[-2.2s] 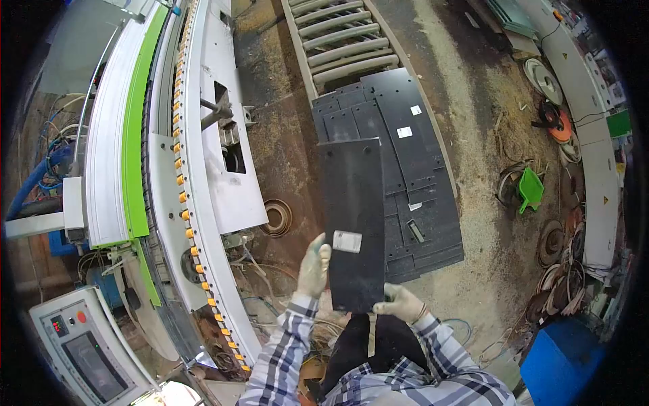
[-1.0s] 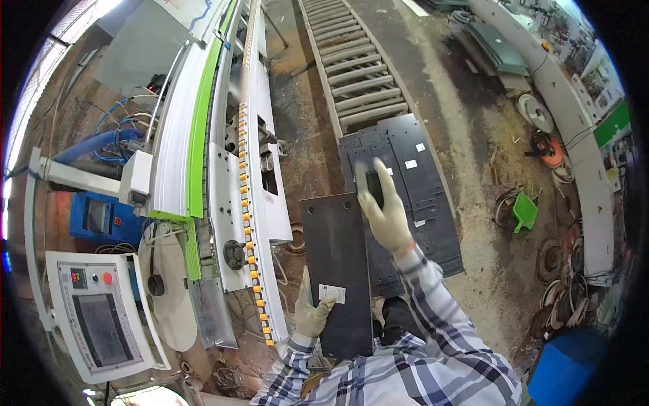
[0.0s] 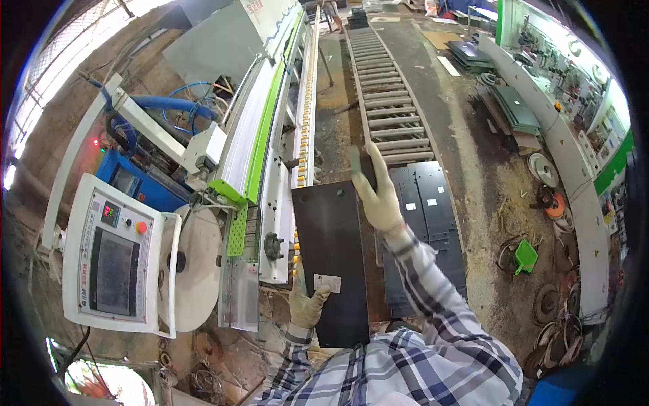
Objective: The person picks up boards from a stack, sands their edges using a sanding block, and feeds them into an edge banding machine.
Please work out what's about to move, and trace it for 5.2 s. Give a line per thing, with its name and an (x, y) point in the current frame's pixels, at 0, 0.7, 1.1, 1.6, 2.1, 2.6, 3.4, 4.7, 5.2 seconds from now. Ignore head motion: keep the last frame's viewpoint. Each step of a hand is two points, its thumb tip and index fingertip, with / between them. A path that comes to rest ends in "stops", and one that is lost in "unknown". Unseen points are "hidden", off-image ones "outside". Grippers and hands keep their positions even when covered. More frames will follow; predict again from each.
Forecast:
dark rectangular board with white label: (332, 266) (283, 258) (253, 259) (205, 264) (219, 267) (224, 269) (242, 301) (246, 235) hidden
sanding block: (362, 171) (325, 175) (297, 208) (303, 299) (277, 292) (290, 309) (366, 299) (402, 306) (424, 280)
left hand: (332, 287)/(303, 259) (284, 284)/(248, 256) (246, 279)/(219, 260) (181, 267)/(172, 256) (197, 273)/(189, 257) (204, 278)/(198, 262) (249, 308)/(245, 292) (258, 242)/(256, 241) (301, 267)/(289, 253)
right hand: (362, 177)/(372, 145) (311, 188)/(318, 151) (280, 227)/(282, 184) (309, 312)/(305, 278) (280, 299)/(274, 263) (296, 314)/(289, 281) (362, 306)/(363, 283) (398, 310)/(406, 290) (419, 287)/(426, 276)

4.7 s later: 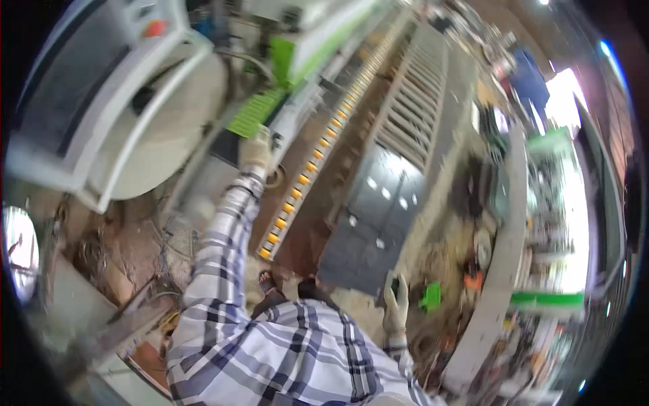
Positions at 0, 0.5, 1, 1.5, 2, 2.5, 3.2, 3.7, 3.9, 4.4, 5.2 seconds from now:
sanding block: (391, 288) (374, 270) (384, 239) (365, 276) (365, 275) (382, 270) (415, 281) (417, 250) (408, 246) (411, 263) (518, 177)
dark rectangular board with white label: (402, 208) (402, 208) (403, 206) (383, 232) (384, 230) (398, 228) (407, 201) (410, 191) (403, 189) (369, 160) (384, 193)
left hand: (268, 135)/(263, 133) (297, 192)/(295, 170) (309, 189)/(296, 166) (304, 189)/(293, 166) (311, 189)/(297, 165) (369, 225)/(361, 232) (410, 221)/(401, 214) (416, 220)/(409, 208) (411, 220)/(409, 206) (375, 197)/(363, 175) (401, 247)/(389, 202)
right hand: (389, 290)/(397, 275) (369, 270)/(376, 262) (383, 237)/(390, 230) (369, 265)/(367, 266) (373, 265)/(370, 268) (390, 256)/(389, 262) (420, 274)/(417, 269) (428, 245)/(423, 233) (417, 242)/(412, 229) (399, 270)/(417, 245) (514, 171)/(531, 157)

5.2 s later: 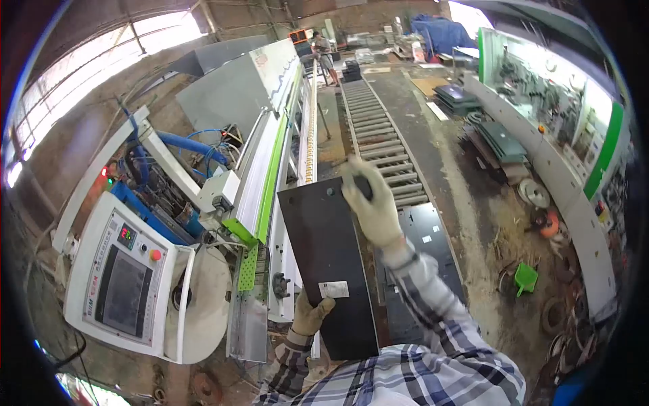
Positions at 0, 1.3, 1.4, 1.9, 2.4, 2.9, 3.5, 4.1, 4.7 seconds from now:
sanding block: (357, 185) (353, 185) (347, 168) (357, 227) (353, 205) (332, 174) (346, 281) (341, 291) (374, 295)
dark rectangular board with white label: (329, 270) (327, 267) (328, 267) (327, 266) (320, 261) (317, 271) (278, 247) (277, 258) (257, 327)
left hand: (329, 300)/(321, 276) (327, 295)/(322, 277) (331, 294)/(324, 277) (297, 285)/(317, 273) (306, 264)/(327, 259) (312, 288)/(300, 265) (249, 228)/(245, 220) (257, 237)/(246, 241) (266, 325)/(261, 310)
right hand: (346, 188)/(353, 159) (341, 181)/(341, 157) (342, 170)/(342, 145) (345, 238)/(350, 209) (348, 205)/(354, 181) (327, 175)/(332, 143) (345, 288)/(338, 265) (341, 297)/(333, 277) (369, 288)/(371, 274)

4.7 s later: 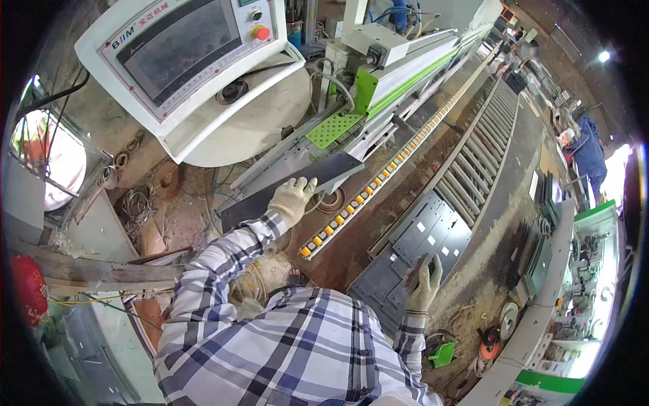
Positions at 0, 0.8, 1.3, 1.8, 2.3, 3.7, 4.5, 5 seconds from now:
sanding block: (421, 273) (408, 270) (416, 312) (397, 311) (400, 259) (414, 291) (435, 309) (513, 242)
dark rectangular board with white label: (294, 190) (301, 159) (324, 141) hidden hidden hidden hidden hidden
dark rectangular board with white label: (418, 232) (418, 232) (418, 232) (418, 232) (421, 229) (421, 267) (432, 241) (432, 265)
left hand: (304, 196)/(314, 179) (306, 183)/(304, 167) (334, 161)/(334, 149) (360, 217)/(361, 192) (359, 213)/(358, 190) (390, 259)/(386, 250) (433, 245)/(428, 237) (419, 294)/(413, 264)
right hand: (427, 266)/(434, 254) (413, 263)/(421, 252) (420, 307)/(436, 299) (397, 305)/(405, 303) (398, 257)/(405, 254) (416, 284)/(418, 290) (432, 304)/(439, 301) (509, 236)/(516, 231)

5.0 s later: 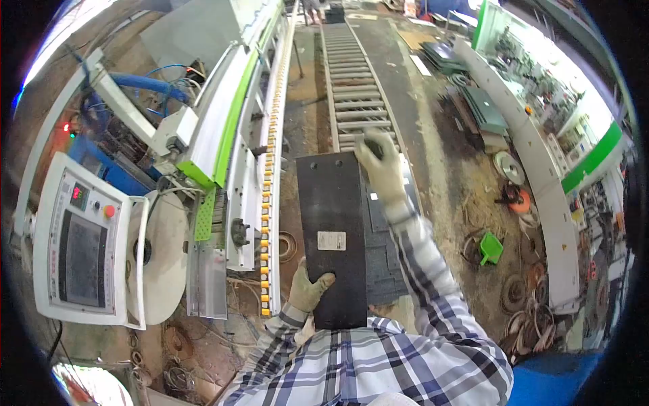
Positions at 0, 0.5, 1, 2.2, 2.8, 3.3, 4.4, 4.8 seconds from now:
sanding block: (371, 150) (369, 148) (366, 184) (354, 231) (333, 263) (319, 255) (300, 191) (279, 206)
dark rectangular board with white label: (334, 241) (328, 247) (322, 248) (269, 185) (244, 186) (170, 198) (257, 272) (248, 271)
left hand: (335, 276)/(319, 255) (331, 286)/(318, 261) (323, 285)/(309, 260) (256, 211)/(253, 199) (237, 201)/(229, 198) (200, 226)/(178, 225) (231, 277)/(217, 241) (219, 282)/(207, 243)
right hand: (359, 153)/(365, 140) (356, 145)/(363, 131) (352, 174)/(356, 162) (363, 216)/(353, 206) (338, 254)/(332, 240) (325, 248)/(318, 229) (291, 187)/(299, 157) (271, 205)/(278, 174)

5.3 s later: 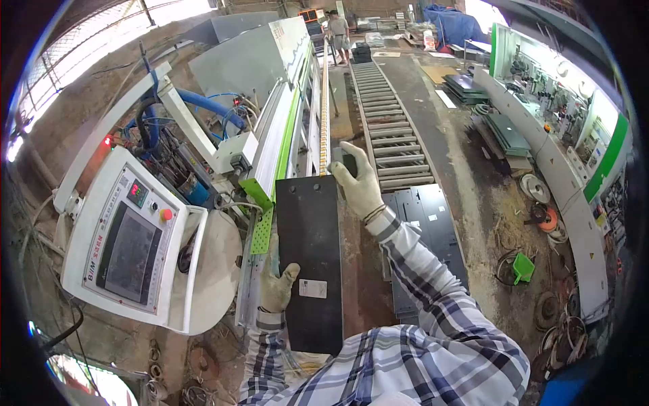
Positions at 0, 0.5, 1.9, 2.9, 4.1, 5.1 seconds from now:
sanding block: (345, 165) (327, 255) (346, 270) (431, 283) (418, 292) (455, 296)
dark rectangular board with white label: (310, 267) (292, 291) (262, 259) hidden hidden hidden
dark rectangular board with white label: (416, 225) (416, 225) (416, 225) (416, 225) (418, 253) (402, 285)
left hand: (290, 270)/(278, 239) (277, 284)/(266, 262) (276, 270)/(266, 261) (323, 275)/(306, 264) (315, 279)/(295, 276) (399, 285)/(401, 287)
right hand: (336, 172)/(339, 155) (314, 260)/(322, 239) (334, 272)/(341, 258) (426, 284)/(430, 278) (423, 280)/(422, 286) (456, 277)/(453, 283)

